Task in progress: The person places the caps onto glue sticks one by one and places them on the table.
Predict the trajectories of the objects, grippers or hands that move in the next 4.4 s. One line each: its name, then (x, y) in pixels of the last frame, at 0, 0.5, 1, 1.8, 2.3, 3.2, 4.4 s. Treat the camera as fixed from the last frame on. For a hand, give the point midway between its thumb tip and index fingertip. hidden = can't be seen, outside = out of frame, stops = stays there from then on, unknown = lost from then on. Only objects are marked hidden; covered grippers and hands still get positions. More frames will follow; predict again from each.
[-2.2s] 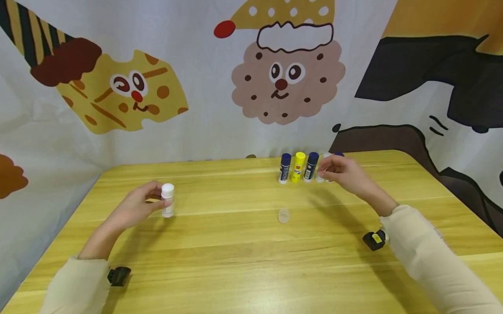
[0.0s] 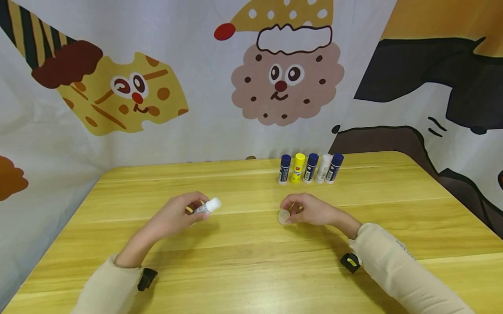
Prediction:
white glue stick: (204, 209) (211, 212) (219, 214) (225, 215) (227, 216) (237, 221) (244, 225)
clear plastic cap: (284, 216) (284, 217) (285, 216) (281, 212) (279, 211) (268, 218) (267, 224)
left hand: (209, 212) (216, 215) (224, 218) (229, 221) (232, 221) (242, 225) (249, 230)
right hand: (285, 217) (286, 218) (286, 217) (282, 214) (278, 213) (267, 219) (263, 228)

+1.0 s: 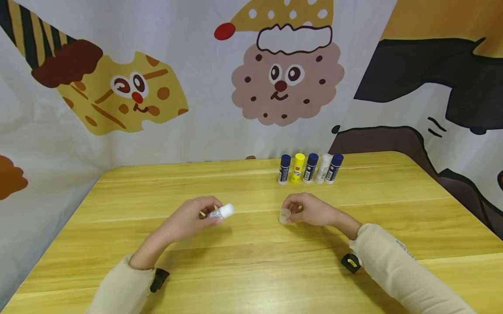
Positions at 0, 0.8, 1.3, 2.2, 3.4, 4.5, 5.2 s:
white glue stick: (219, 214) (225, 215) (227, 216) (237, 221) (244, 225) stops
clear plastic cap: (284, 215) (281, 212) (279, 210) (268, 217) (266, 224) (265, 222) (263, 220)
left hand: (223, 218) (229, 220) (232, 221) (241, 225) (249, 230) stops
right hand: (286, 217) (281, 214) (278, 212) (266, 219) (263, 228) (263, 226) (265, 223)

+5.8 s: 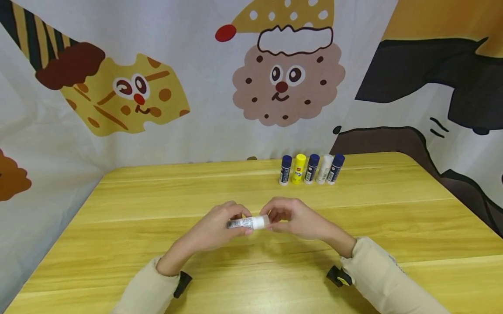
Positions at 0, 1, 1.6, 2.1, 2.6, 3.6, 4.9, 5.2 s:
white glue stick: (247, 223) (248, 225) (247, 224) (247, 222) (249, 222) (250, 224) (259, 226) (267, 221)
clear plastic cap: (263, 222) (263, 223) (262, 222) (261, 221) (262, 221) (261, 223) (271, 218) (278, 211)
left hand: (253, 228) (254, 230) (252, 229) (253, 225) (254, 225) (254, 227) (247, 225) (243, 223)
right hand: (265, 224) (264, 227) (263, 226) (264, 224) (264, 225) (263, 227) (272, 222) (279, 216)

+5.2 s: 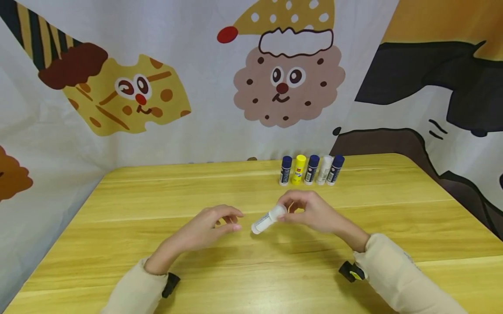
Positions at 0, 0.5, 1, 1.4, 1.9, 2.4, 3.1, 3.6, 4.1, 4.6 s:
white glue stick: (267, 221) (287, 210) (303, 203) (314, 198) (326, 194) (338, 188) (349, 180) (350, 177) (348, 174) hidden
clear plastic cap: (278, 211) (295, 201) (310, 193) (320, 188) (332, 184) (345, 178) (356, 171) (356, 168) (353, 165) hidden
left hand: (243, 222) (233, 220) (224, 217) (216, 215) (205, 210) (192, 206) (177, 203) (171, 203) (169, 204) unknown
right hand: (279, 216) (294, 204) (309, 195) (319, 189) (332, 184) (345, 178) (356, 169) (357, 165) (354, 163) unknown

